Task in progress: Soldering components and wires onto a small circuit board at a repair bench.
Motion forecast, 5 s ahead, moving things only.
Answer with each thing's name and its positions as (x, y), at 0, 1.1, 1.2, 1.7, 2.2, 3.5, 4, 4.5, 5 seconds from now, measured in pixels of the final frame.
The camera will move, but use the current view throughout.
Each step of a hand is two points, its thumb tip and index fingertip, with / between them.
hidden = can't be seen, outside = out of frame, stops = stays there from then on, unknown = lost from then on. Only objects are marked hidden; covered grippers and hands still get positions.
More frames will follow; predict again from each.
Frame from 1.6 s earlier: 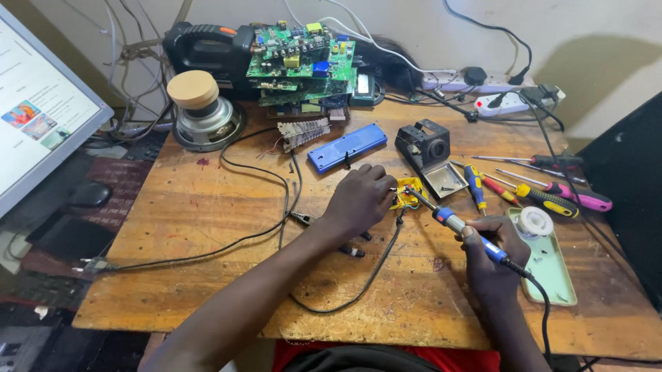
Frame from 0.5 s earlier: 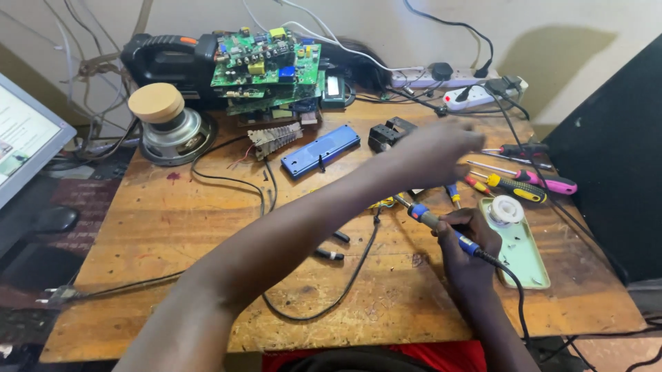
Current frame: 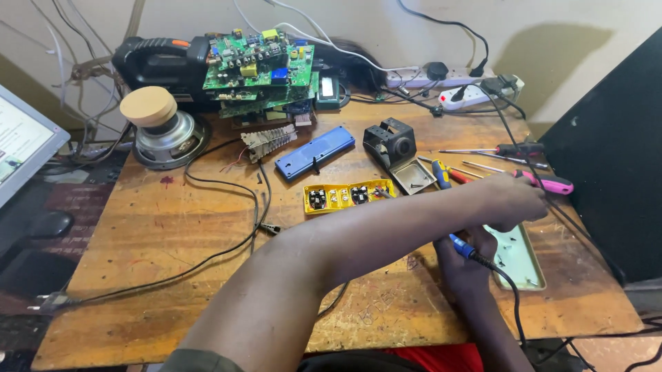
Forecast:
blue and grey soldering iron: (448, 238) (431, 226) (432, 225) (434, 225) (440, 221) (441, 208) (442, 209) (437, 202) (436, 204)
white solder wire spool: hidden (408, 125) (384, 134) (342, 172) (339, 173) (350, 225) stops
left hand: (507, 213)/(525, 221) (423, 144)/(427, 125) (401, 160)/(401, 138) (358, 198)/(357, 168) (355, 195)/(353, 169) (363, 196)/(368, 178) (353, 177)/(350, 177) (345, 209)/(358, 182) (352, 206)/(374, 171)
right hand: (441, 230)/(450, 241) (438, 220)/(440, 222) (439, 220)/(441, 221) (438, 222)/(442, 223) (448, 220)/(450, 221) (446, 211)/(450, 201) (446, 211)/(449, 201) (433, 216)/(443, 197) (435, 215)/(444, 197)

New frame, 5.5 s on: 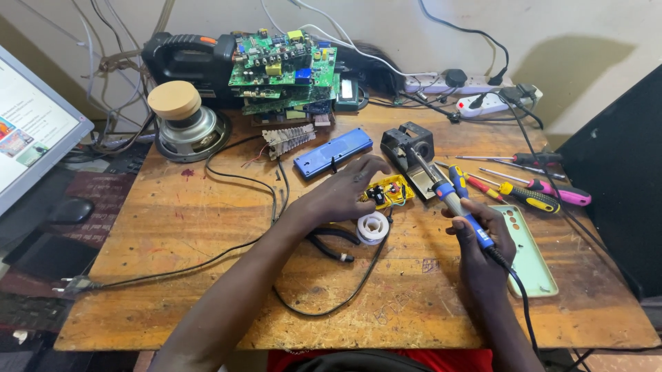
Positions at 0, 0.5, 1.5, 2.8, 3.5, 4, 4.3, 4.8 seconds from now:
blue and grey soldering iron: (457, 207) (472, 206) (452, 178) (482, 198) (441, 165) (429, 163) (424, 163) (479, 152)
open yellow power strip casing: (375, 195) (376, 195) (375, 194) (374, 176) (375, 176) (377, 176) (377, 175) (367, 178)
left hand: (370, 207)/(388, 174) (373, 208)/(377, 176) (372, 207)/(377, 178) (366, 195)/(366, 161) (360, 183)/(370, 171) (357, 180)/(373, 171) (356, 180)/(372, 172) (354, 188)/(367, 160)
right hand: (459, 218)/(467, 201) (474, 210)/(478, 199) (457, 186)/(458, 173) (476, 198)/(493, 197) (439, 152)/(440, 162) (428, 149)/(428, 157) (423, 150)/(423, 158) (496, 137)/(489, 144)

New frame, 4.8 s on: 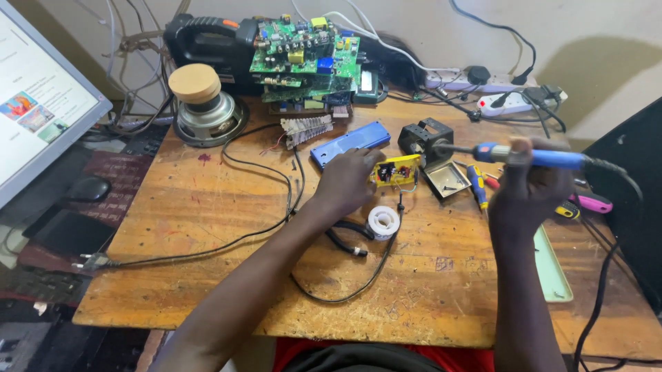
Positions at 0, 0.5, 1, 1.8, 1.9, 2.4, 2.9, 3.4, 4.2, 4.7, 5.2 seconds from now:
blue and grey soldering iron: (509, 154) (501, 164) (469, 167) stops
open yellow power strip casing: (384, 174) (383, 182) (385, 186) (390, 183) (389, 183) (389, 182) (380, 183) (380, 183) (398, 185) stops
left hand: (370, 184)/(385, 156) (381, 195)/(372, 170) (376, 196)/(379, 173) (379, 192)/(386, 164) (379, 192)/(387, 167) (383, 198)/(391, 171) (371, 168)/(381, 148) (329, 138)/(329, 134) (402, 169)/(409, 165) (404, 171)/(410, 169) (405, 171)/(411, 170)
right hand: (525, 139)/(517, 146) (506, 157)/(503, 158) (485, 171)/(457, 178) (567, 186)/(553, 180) (564, 191)/(562, 176) (540, 203)/(536, 184) (530, 163)/(531, 148) (408, 164)/(401, 148) (409, 205)/(425, 173) stops

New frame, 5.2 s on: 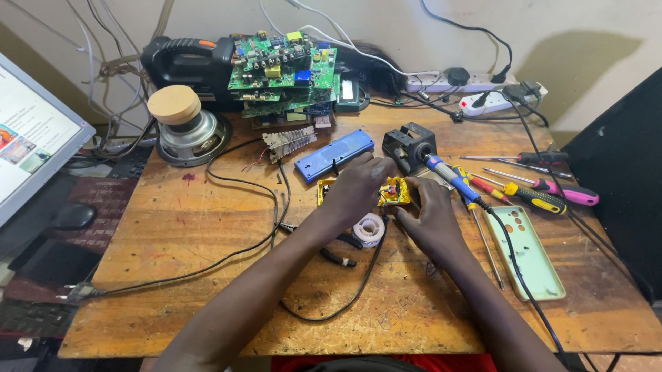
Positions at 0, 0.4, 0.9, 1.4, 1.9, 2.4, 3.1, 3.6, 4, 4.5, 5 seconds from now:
open yellow power strip casing: (381, 193) (381, 193) (379, 193) (379, 193) (382, 192) (386, 193) (386, 192) (383, 192) (383, 192) (378, 193) (367, 194)
left hand: (386, 179)/(391, 178) (383, 178)/(394, 177) (381, 173)/(392, 168) (380, 175)/(391, 166) (383, 178)/(390, 162) (384, 180)/(391, 169) (388, 174)/(398, 166) (384, 172)/(395, 166) (384, 174)/(395, 168) (378, 171)/(390, 158) (392, 166)/(382, 147)
right hand: (392, 211)/(406, 180) (391, 214)/(403, 183) (390, 209)/(398, 180) (388, 207)/(393, 184) (389, 208)/(394, 187) (391, 207)/(395, 187) (392, 208)/(394, 187) (388, 206)/(394, 189) (391, 208)/(403, 183) (399, 194)/(415, 194) (398, 163)/(394, 158)

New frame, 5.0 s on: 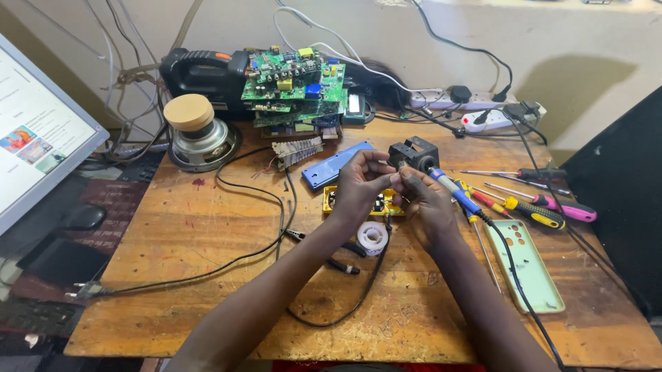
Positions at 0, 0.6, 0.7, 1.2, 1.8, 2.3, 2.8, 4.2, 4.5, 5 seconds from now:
open yellow power strip casing: (372, 203) (377, 203) (374, 202) (373, 185) (374, 183) (378, 178) (379, 178) (377, 190) stops
left hand: (397, 176)/(388, 158) (381, 201)/(379, 180) (381, 208)/(379, 185) (380, 200)/(374, 177) (384, 196)/(379, 172) (385, 194)/(380, 170) (385, 196)/(382, 171) (386, 178)/(390, 178) (380, 180)/(390, 181) (386, 182)/(389, 179)
right hand: (403, 173)/(399, 169) (431, 169)/(420, 161) (415, 181)/(406, 169) (401, 193)/(402, 181) (403, 187)/(405, 178) (404, 190)/(411, 177) (404, 192)/(416, 176) (399, 187)/(397, 175) (398, 187)/(392, 178) (397, 186)/(391, 184)

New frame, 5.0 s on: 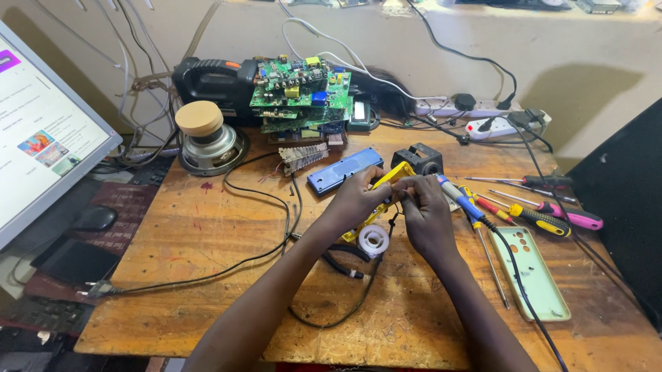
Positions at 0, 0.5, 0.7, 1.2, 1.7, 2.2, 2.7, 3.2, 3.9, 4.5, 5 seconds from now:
open yellow power strip casing: (379, 197) (378, 201) (376, 202) (380, 200) (379, 199) (380, 198) (383, 191) (384, 187) (383, 180) stops
right hand: (401, 192)/(395, 190) (404, 192)/(407, 181) (402, 192)/(413, 178) (406, 190)/(420, 174) (408, 189)/(419, 173) (411, 191)/(421, 177) (404, 192)/(426, 175) (405, 193)/(427, 175) (413, 188)/(428, 176) (405, 192)/(399, 180) (414, 189)/(402, 182)

